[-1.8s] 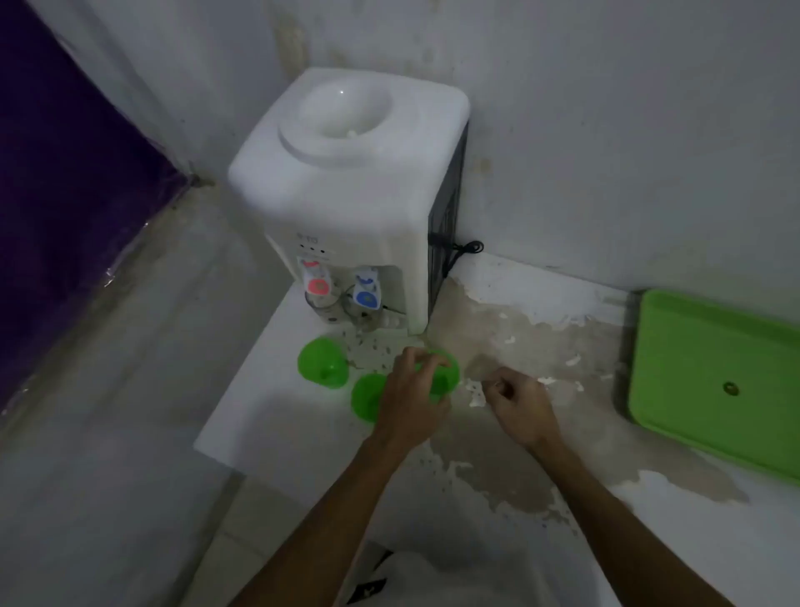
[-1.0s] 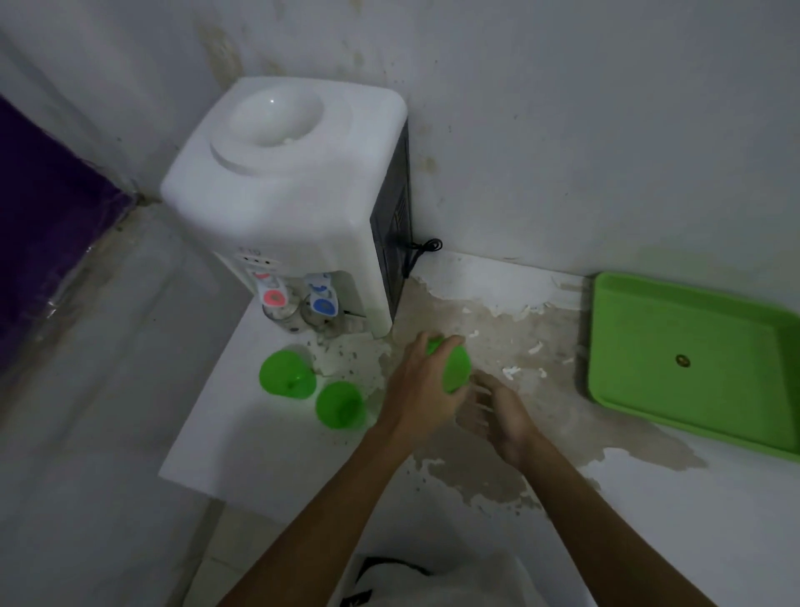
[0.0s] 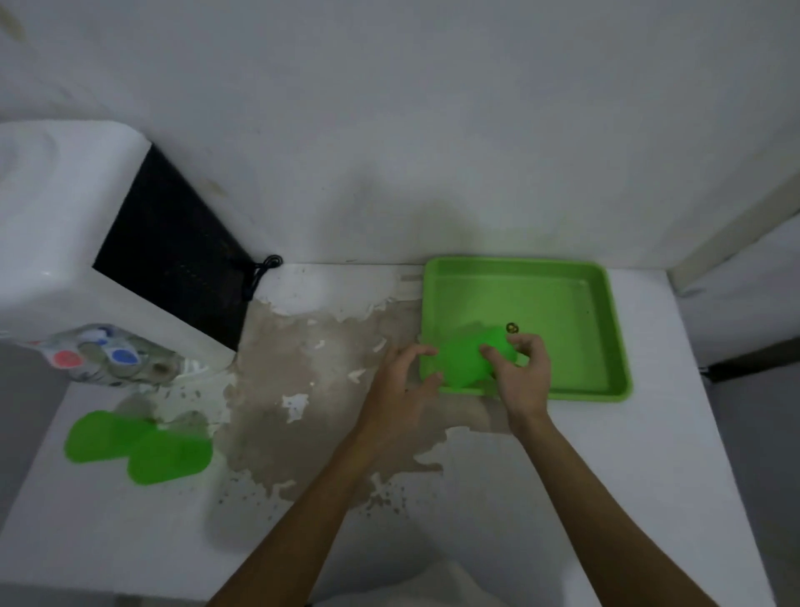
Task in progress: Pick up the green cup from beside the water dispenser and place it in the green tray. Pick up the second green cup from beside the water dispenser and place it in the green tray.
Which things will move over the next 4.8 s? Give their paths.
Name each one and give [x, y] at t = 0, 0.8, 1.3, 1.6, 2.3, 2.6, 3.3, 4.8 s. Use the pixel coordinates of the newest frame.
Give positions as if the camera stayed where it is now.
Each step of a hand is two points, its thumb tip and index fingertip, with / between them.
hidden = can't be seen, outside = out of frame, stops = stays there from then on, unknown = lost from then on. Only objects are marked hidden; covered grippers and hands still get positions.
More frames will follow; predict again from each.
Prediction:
green plastic cup: [475, 355] [459, 352] stops
green plastic cup: [169, 456] [169, 456] [169, 456] [180, 451] [193, 426] [237, 409] [403, 410] [506, 357]
left hand: [441, 373]/[439, 351] [407, 389]/[415, 379] [254, 450]/[258, 436] [183, 472]/[166, 441] [191, 446]/[169, 400] [232, 430]/[215, 379] [399, 422]/[391, 383] [444, 387]/[447, 374]
right hand: [483, 347]/[504, 344] [454, 376]/[458, 357] [313, 409]/[307, 409] [252, 430]/[244, 435] [231, 424]/[229, 424] [253, 395]/[236, 411] [416, 395]/[402, 401] [499, 379]/[512, 350]

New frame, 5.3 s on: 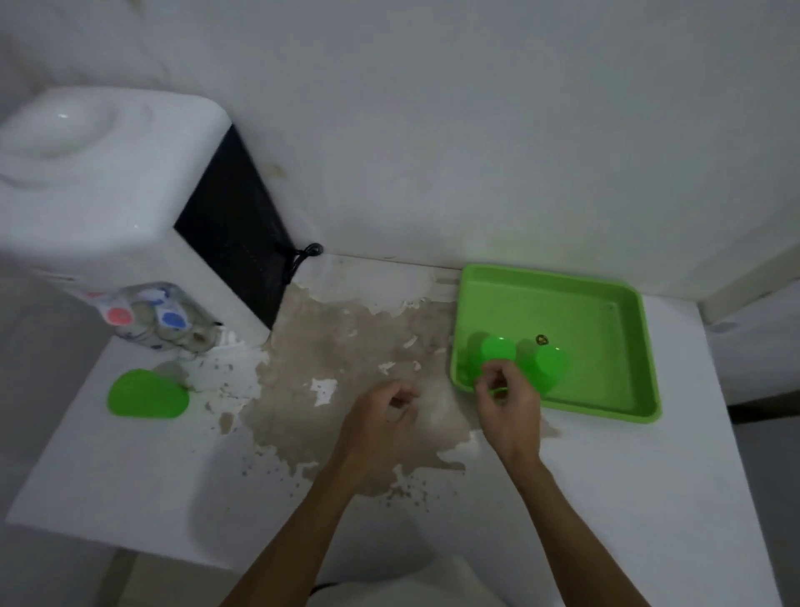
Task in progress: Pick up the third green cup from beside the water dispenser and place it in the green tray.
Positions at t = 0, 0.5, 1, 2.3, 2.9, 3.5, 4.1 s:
green plastic cup: [148, 394] [148, 394] [147, 394] [421, 403] [572, 412] [627, 373] [611, 370]
left hand: [414, 408]/[422, 397] [207, 428]/[211, 418] [160, 408]/[134, 370] [438, 427]/[433, 370] [594, 425]/[574, 380] [561, 396]/[552, 366] [557, 396]/[551, 365]
right hand: [483, 383]/[483, 374] [271, 395]/[268, 389] [206, 400]/[200, 398] [432, 393]/[408, 402] [588, 403]/[576, 409] [611, 370]/[637, 361] [583, 380]/[605, 374]

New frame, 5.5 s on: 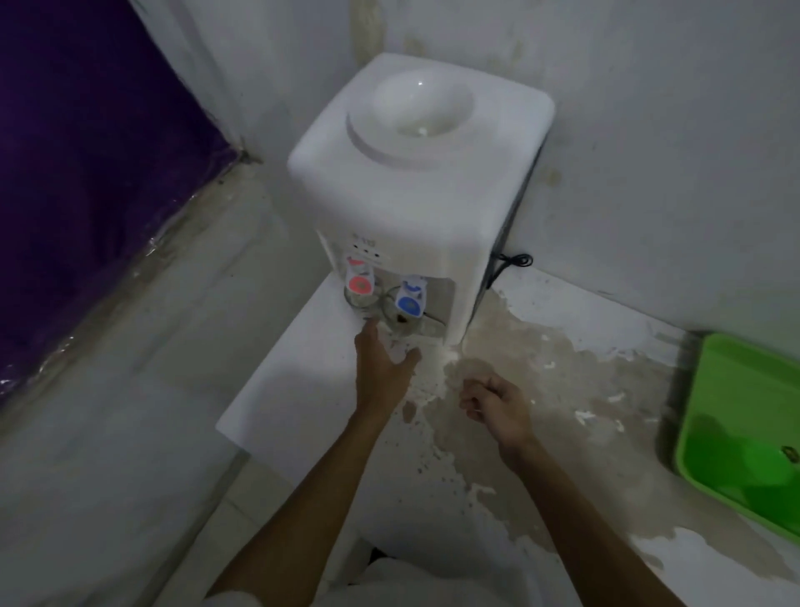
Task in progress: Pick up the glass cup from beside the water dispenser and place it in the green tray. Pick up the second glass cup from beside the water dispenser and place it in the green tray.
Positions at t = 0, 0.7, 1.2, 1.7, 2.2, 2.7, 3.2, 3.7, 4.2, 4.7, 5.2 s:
clear glass mug: [402, 313] [402, 313] [407, 321] [423, 358] [526, 400] [703, 470] outside outside [749, 410] [752, 410] [755, 411]
left hand: [416, 349]/[377, 321] [411, 318]/[397, 302] [394, 338]/[395, 326] [403, 373]/[399, 364] [506, 420]/[504, 414] [723, 511]/[722, 498] outside [788, 419]/outside [763, 415]/[777, 414] [713, 420]/[729, 417] [486, 383]/[492, 377]
right hand: [469, 388]/[463, 386] [462, 378]/[455, 378] [465, 384]/[460, 384] [472, 402]/[466, 403] [544, 402]/[511, 403] [747, 474]/[697, 462] outside outside [766, 422]/[787, 417] [783, 404]/[787, 407] [531, 375]/[531, 375]

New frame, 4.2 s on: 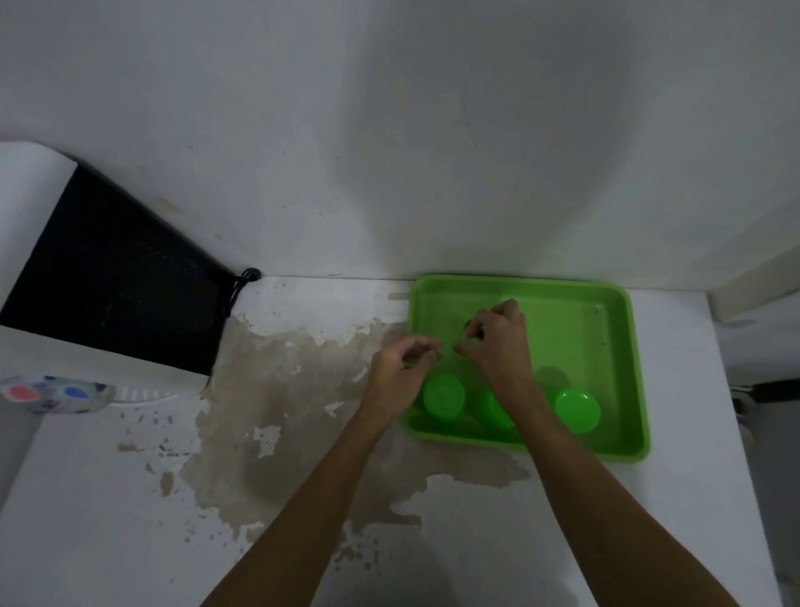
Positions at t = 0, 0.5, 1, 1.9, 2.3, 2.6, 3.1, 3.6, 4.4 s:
clear glass cup: [50, 398] [50, 398] [50, 398] [53, 399] [54, 435] [70, 466] [233, 446] [462, 378] [562, 335]
left hand: [433, 351]/[441, 347] [380, 381]/[387, 374] [168, 441]/[165, 435] [66, 390]/[40, 378] [68, 434]/[40, 423] [87, 475]/[54, 446] [237, 481]/[205, 413] [415, 388]/[413, 357] [492, 344]/[494, 333]
right hand: [454, 351]/[468, 338] [415, 344]/[418, 346] [192, 418]/[188, 420] [108, 428]/[104, 423] [112, 443]/[111, 440] [128, 453]/[141, 455] [255, 426]/[226, 437] [479, 370]/[461, 368] [528, 336]/[564, 315]

